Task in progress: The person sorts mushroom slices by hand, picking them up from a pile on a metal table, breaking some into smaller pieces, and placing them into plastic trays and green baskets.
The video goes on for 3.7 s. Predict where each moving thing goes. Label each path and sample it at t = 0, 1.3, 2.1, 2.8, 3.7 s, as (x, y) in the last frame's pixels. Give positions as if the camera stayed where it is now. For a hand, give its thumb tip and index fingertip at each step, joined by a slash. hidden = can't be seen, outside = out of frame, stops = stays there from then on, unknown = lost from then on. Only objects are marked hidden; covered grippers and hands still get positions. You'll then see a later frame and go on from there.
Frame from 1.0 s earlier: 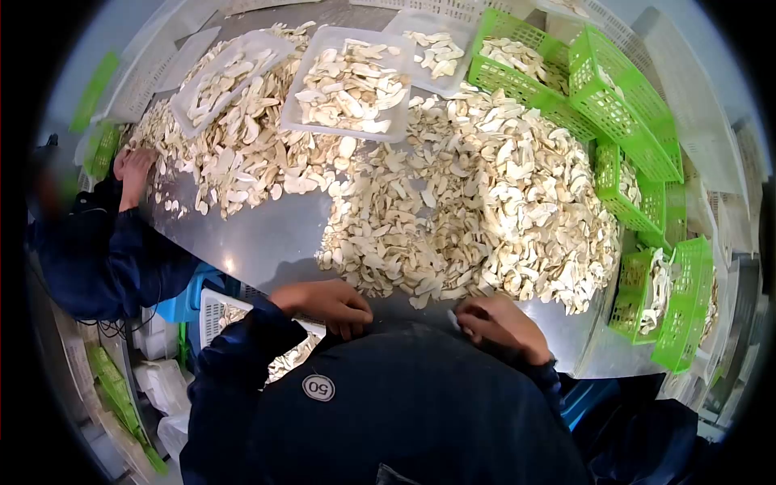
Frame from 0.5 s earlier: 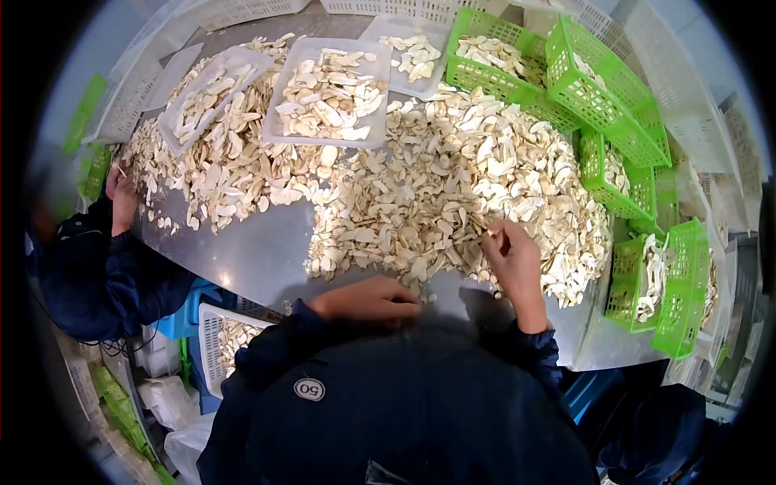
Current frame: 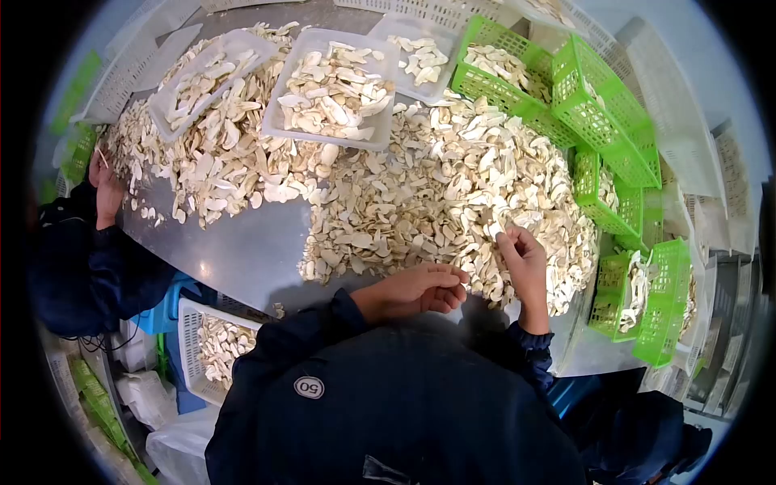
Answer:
thin pale mushroom slice: (496, 230) (458, 251) (483, 261) hidden hidden
left hand: (454, 276)/(466, 281) (441, 265)/(443, 256) (440, 256)/(457, 263) (451, 281)/(440, 294) (438, 253)/(440, 247)
right hand: (502, 236)/(500, 237) (470, 257)/(475, 248) (478, 267)/(476, 265) (471, 197)/(461, 181) (445, 258)/(445, 255)

